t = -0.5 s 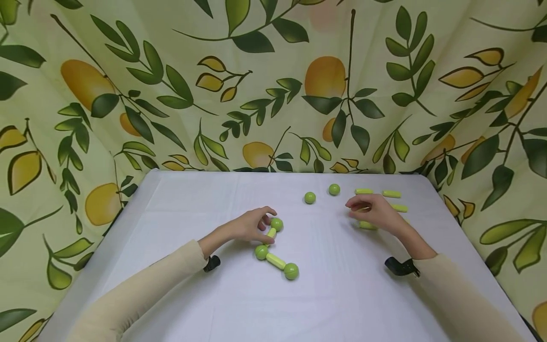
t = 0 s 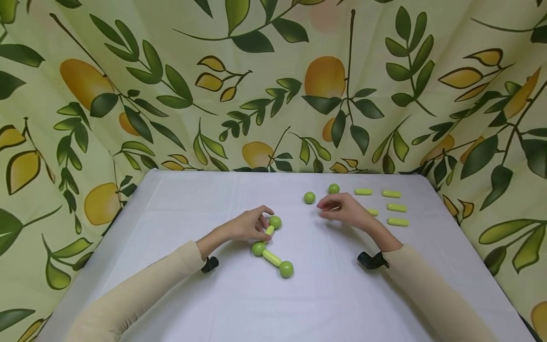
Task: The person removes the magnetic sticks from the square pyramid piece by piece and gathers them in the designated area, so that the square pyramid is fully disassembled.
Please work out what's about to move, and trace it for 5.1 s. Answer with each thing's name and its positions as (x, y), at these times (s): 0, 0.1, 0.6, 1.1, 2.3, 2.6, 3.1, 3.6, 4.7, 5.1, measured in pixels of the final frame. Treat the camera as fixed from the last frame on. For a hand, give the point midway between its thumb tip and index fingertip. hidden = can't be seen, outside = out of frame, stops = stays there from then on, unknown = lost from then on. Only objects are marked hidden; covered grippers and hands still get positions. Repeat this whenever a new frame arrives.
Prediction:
green magnetic ball: (275, 222) (276, 222) (277, 220) (282, 220) (310, 220) (307, 214) (297, 212) stops
green magnetic ball: (258, 249) (258, 247) (256, 242) hidden hidden hidden hidden hidden (256, 228) (265, 231)
green magnetic ball: (286, 269) (284, 269) (277, 267) (258, 261) (256, 260) (256, 259) (256, 260) (256, 259) (257, 262) (262, 265)
lime magnetic stick: (268, 233) (268, 232) (268, 229) (270, 224) (270, 225) (269, 225) (269, 225) (270, 225) (270, 229) (281, 233)
lime magnetic stick: (272, 258) (271, 258) (266, 254) (255, 244) (255, 243) (254, 243) (255, 243) (255, 242) (256, 245) (264, 247)
left hand: (274, 229) (273, 230) (271, 232) (273, 227) (274, 227) (273, 227) (274, 227) (274, 228) (262, 231) (272, 234)
right hand: (323, 213) (319, 214) (306, 215) (287, 222) (311, 223) (309, 216) (299, 215) (301, 215) (321, 230) (315, 234)

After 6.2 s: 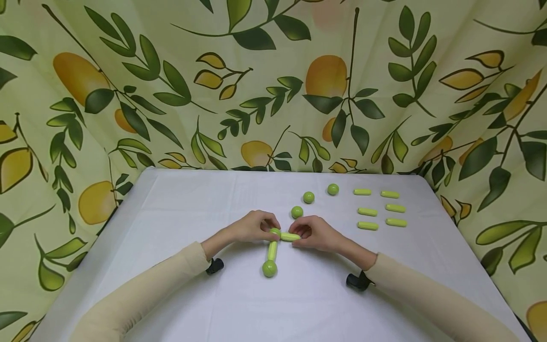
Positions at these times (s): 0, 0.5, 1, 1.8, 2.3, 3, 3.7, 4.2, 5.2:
green magnetic ball: (275, 234) (269, 233) (270, 234) (270, 233) (270, 234) (272, 233) (282, 235) (283, 239) (290, 239)
green magnetic ball: (270, 269) (265, 269) (267, 269) (268, 269) (268, 269) (267, 268) (265, 265) (262, 265) (260, 252)
lime magnetic stick: (291, 237) (302, 237) (337, 236) (397, 237) stops
right hand: (293, 242) (305, 242) (344, 238) (407, 241) (408, 239) (392, 226) (333, 233) (318, 239) (304, 239)

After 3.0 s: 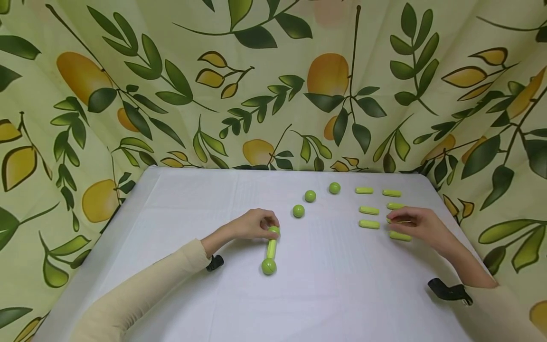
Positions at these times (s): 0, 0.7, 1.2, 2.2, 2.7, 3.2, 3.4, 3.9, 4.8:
green magnetic ball: (273, 232) (284, 234) (284, 237) (291, 237) (292, 236) (296, 239) (298, 241) (314, 234) (321, 212)
green magnetic ball: (268, 266) (267, 263) (263, 263) (261, 251) (261, 248) (264, 249) (264, 249) (259, 245) (260, 246)
lime magnetic stick: (272, 249) (275, 248) (273, 251) (278, 242) (277, 240) (280, 241) (281, 242) (276, 239) (277, 238)
left hand: (280, 235) (288, 236) (287, 242) (286, 242) (280, 244) (282, 247) (284, 247) (279, 244) (279, 244)
right hand: (394, 225) (334, 232) (319, 238) (306, 238) (294, 240) (296, 245) (298, 245) (315, 238) (324, 213)

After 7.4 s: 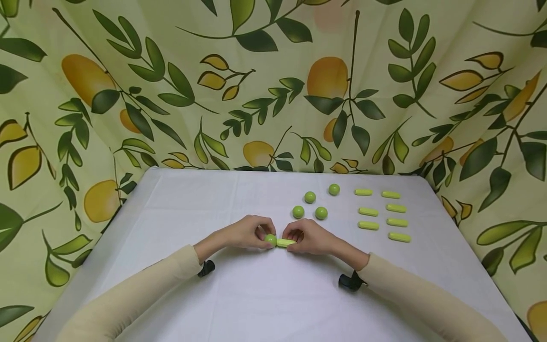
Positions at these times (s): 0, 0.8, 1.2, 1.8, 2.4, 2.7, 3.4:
green magnetic ball: (270, 240) (267, 235) (267, 235) (267, 235) (267, 236) (267, 236) (279, 212)
lime magnetic stick: (286, 243) (328, 240) (361, 238) (370, 238) stops
left hand: (274, 245) (271, 239) (271, 239) (271, 240) (271, 240) (271, 239) (281, 213)
right hand: (288, 248) (330, 245) (365, 243) (375, 243) stops

